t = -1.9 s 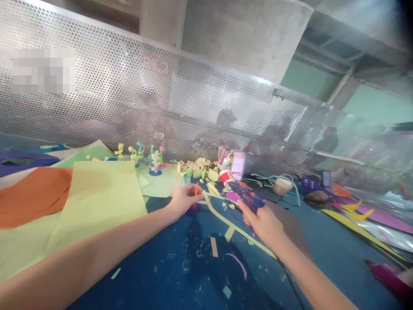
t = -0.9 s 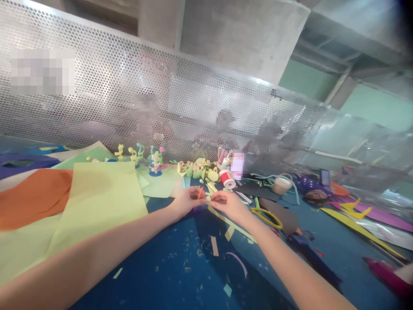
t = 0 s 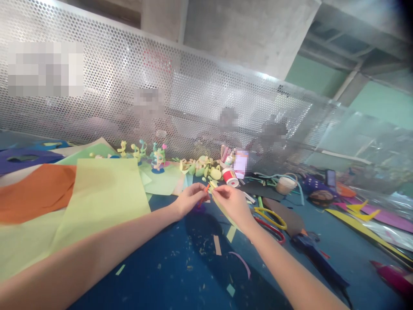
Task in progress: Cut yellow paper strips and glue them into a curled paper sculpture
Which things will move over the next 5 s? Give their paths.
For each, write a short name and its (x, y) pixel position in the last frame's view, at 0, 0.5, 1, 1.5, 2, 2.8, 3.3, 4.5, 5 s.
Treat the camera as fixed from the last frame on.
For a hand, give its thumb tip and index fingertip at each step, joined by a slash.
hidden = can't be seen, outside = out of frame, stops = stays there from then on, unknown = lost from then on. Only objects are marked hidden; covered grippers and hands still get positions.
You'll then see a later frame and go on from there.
long yellow paper strip: (230, 219) (230, 220) (230, 220) (230, 220) (229, 219) (229, 218) (238, 221) (220, 242) (193, 194)
orange paper stem on purple base: (206, 193) (208, 193) (208, 193) (208, 194) (208, 194) (209, 196) (207, 190) (207, 200) (217, 203)
left hand: (207, 192)/(207, 193) (212, 195)/(211, 188) (211, 195)/(212, 188) (213, 196)/(212, 191) (212, 196)/(210, 191) (212, 197)/(209, 196) (209, 196)/(207, 194) (211, 198)/(212, 196) (215, 207)/(216, 204)
right hand: (215, 191)/(213, 193) (215, 191)/(212, 191) (215, 191)/(213, 191) (214, 192)/(213, 191) (213, 193)/(213, 189) (214, 192)/(214, 191) (222, 194)/(221, 192) (212, 210)/(208, 209) (212, 188)/(215, 192)

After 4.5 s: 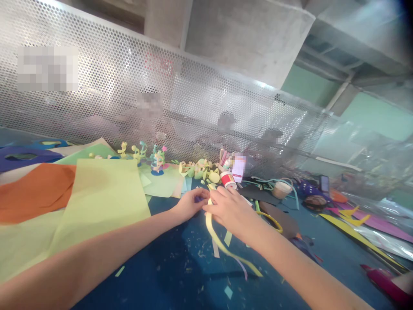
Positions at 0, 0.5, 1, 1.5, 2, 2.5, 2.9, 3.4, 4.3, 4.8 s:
long yellow paper strip: (219, 244) (194, 196) (197, 187) (214, 188) (215, 194) (216, 195) (218, 198) (211, 195) (210, 198) (210, 199)
orange paper stem on purple base: (206, 202) (217, 205) (211, 200) (212, 198) (211, 193) (211, 192) (211, 194) (208, 207) (204, 204) (204, 205)
left hand: (210, 200)/(211, 198) (214, 210)/(216, 207) (212, 201)/(213, 199) (211, 200)/(213, 199) (210, 197)/(212, 195) (209, 197)/(212, 189) (209, 197)/(214, 190) (211, 199)/(216, 194) (207, 209)/(210, 205) (207, 208)/(211, 200)
right hand: (212, 212)/(208, 212) (212, 191)/(215, 195) (215, 190)/(220, 197) (219, 195)/(213, 182) (218, 194)/(215, 191) (221, 196)/(219, 193) (218, 193)/(215, 191) (214, 194)/(213, 194) (216, 204)/(210, 203) (216, 205)/(212, 203)

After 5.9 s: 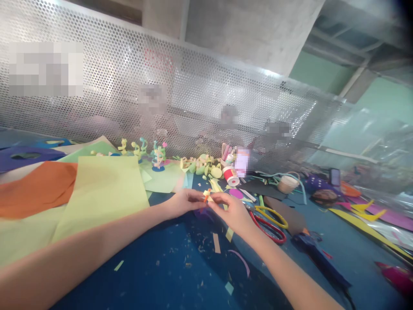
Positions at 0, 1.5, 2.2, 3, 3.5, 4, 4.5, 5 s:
long yellow paper strip: (208, 197) (191, 255) (205, 203) (216, 189) (228, 190) (216, 187) (209, 183) (209, 183)
orange paper stem on purple base: (205, 202) hidden (209, 202) (204, 191) stops
right hand: (211, 203)/(209, 199) (198, 207)/(198, 211) (203, 189)/(203, 192) (226, 191)/(227, 190) (233, 189)/(231, 189) (220, 191)/(219, 185) (214, 188)/(213, 187) (210, 189)/(211, 187)

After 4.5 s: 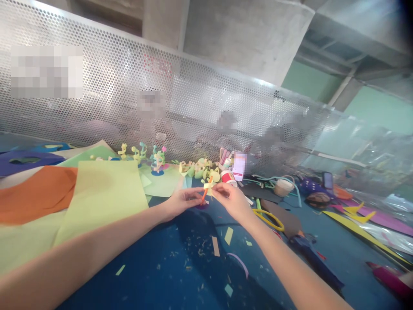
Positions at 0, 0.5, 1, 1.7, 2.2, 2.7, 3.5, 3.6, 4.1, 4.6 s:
dark blue glue gun: (306, 248) (306, 248) (306, 248) (307, 247) (308, 246) (319, 217) (231, 198) stops
long yellow paper strip: (208, 187) (208, 187) (204, 183) (221, 203) (219, 208) (218, 208) (213, 202) stops
left hand: (203, 201)/(207, 190) (204, 201)/(208, 190) (202, 192)/(206, 189) (202, 190)/(206, 191) (201, 193)/(203, 192) stops
right hand: (213, 192)/(212, 191) (210, 192)/(210, 190) (205, 187)/(207, 187) (273, 211)/(278, 210) (305, 252)/(311, 254) (302, 223)/(301, 229) (225, 208)/(225, 219) (225, 207)/(224, 217) (223, 207)/(221, 212) (223, 205)/(225, 217)

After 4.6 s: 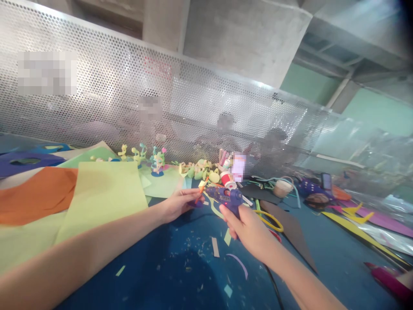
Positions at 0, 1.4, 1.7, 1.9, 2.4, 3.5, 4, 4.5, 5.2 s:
dark blue glue gun: (229, 198) (293, 214) (302, 250) (312, 256) stops
long yellow paper strip: (213, 205) (216, 210) (220, 212) (222, 208) (213, 189) (213, 187) (218, 210) (211, 242) (201, 200)
orange paper stem on purple base: (198, 196) (199, 195) (202, 195) (208, 199) (211, 199) (208, 200) (206, 195) (203, 209) (214, 212)
left hand: (201, 194)/(204, 194) (200, 194)/(203, 196) (204, 195)/(206, 196) (208, 198)/(213, 198) (209, 200)/(215, 199) (210, 201)/(209, 200) (206, 200)/(206, 202) (207, 213)/(208, 210) (212, 214)/(216, 211)
right hand: (223, 206)/(224, 217) (283, 222)/(285, 225) (290, 238)/(298, 244) (234, 203)/(230, 191) (220, 195)/(216, 193) (214, 191)/(214, 191) (232, 204)/(226, 195) (209, 223)/(210, 225) (216, 192)/(217, 203)

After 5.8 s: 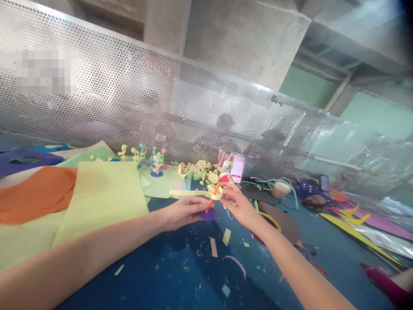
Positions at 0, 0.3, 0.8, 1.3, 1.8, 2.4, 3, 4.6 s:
long yellow paper strip: (203, 194) (216, 199) (221, 201) (214, 221) (217, 221) (217, 208) (215, 196) (214, 191)
orange paper stem on purple base: (210, 204) (208, 200) (205, 199) (210, 204) (221, 223) (214, 200) (210, 190) (205, 187)
left hand: (208, 205)/(213, 205) (206, 202)/(210, 203) (204, 200)/(206, 200) (208, 209)/(210, 207) (212, 224)/(218, 223) (212, 207)/(214, 202) (208, 200)/(213, 195) (203, 192)/(203, 189)
right hand: (222, 199)/(216, 194) (222, 200)/(218, 201) (239, 206)/(238, 206) (218, 232)/(218, 237) (215, 211)/(211, 206) (224, 199)/(223, 199) (229, 200)/(227, 200) unknown

